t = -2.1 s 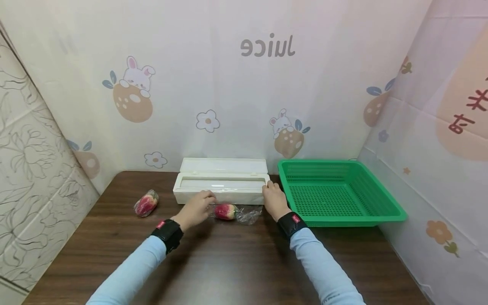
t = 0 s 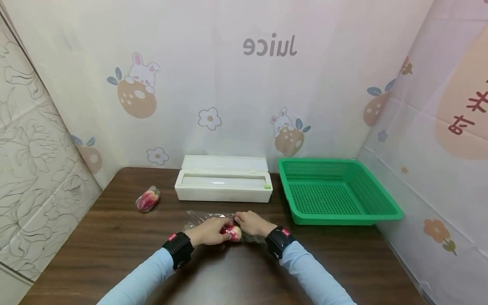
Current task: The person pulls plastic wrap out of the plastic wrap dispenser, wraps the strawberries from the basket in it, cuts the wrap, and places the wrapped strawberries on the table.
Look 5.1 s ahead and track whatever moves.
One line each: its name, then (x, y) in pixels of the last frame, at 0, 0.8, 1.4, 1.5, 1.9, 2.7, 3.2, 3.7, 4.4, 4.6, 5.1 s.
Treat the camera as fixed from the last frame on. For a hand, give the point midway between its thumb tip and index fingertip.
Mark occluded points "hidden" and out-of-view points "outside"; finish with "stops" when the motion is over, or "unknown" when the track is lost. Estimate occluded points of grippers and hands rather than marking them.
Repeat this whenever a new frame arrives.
red and cream strawberry: (233, 233) (233, 233) (234, 232) (235, 231) (234, 230) (233, 225) (232, 225) (231, 221) stops
left hand: (239, 233) (238, 231) (241, 228) (242, 230) (241, 229) (240, 223) (238, 221) stops
right hand: (241, 220) (242, 219) (241, 218) (241, 218) (241, 217) (242, 222) (245, 230) (241, 222) (241, 216) (241, 216) (240, 220)

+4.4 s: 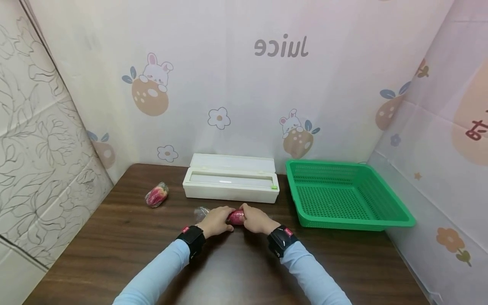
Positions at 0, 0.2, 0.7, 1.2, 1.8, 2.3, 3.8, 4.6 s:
left hand: (242, 221) (242, 220) (241, 220) (240, 217) (242, 222) (241, 221) (233, 209) (235, 196)

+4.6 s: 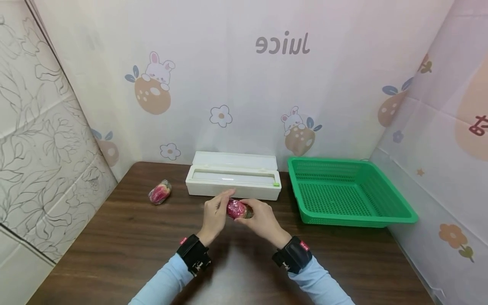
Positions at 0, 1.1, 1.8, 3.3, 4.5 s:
red and cream strawberry: (238, 209) (231, 208) (232, 214) (248, 217) (251, 232)
clear plastic wrap sheet: (238, 209) (231, 208) (232, 214) (249, 212) (252, 226)
left hand: (237, 193) (230, 193) (235, 201) (251, 220) (254, 231)
right hand: (245, 212) (241, 213) (243, 216) (263, 194) (260, 193)

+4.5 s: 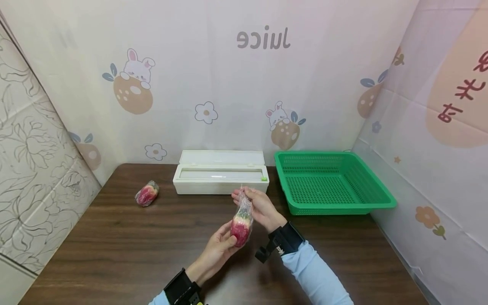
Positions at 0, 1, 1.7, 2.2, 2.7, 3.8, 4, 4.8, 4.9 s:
red and cream strawberry: (241, 229) (237, 224) (236, 220) (235, 219) (236, 220) (241, 218) (240, 219) (225, 224) (222, 223)
clear plastic wrap sheet: (242, 222) (237, 220) (236, 218) (235, 217) (236, 218) (241, 218) (240, 218) (225, 223) (222, 222)
left hand: (244, 227) (239, 224) (239, 225) (238, 225) (240, 226) (239, 226) (241, 225) (229, 228) (225, 227)
right hand: (248, 189) (242, 198) (241, 197) (239, 201) (242, 203) (247, 201) (245, 202) (233, 206) (232, 207)

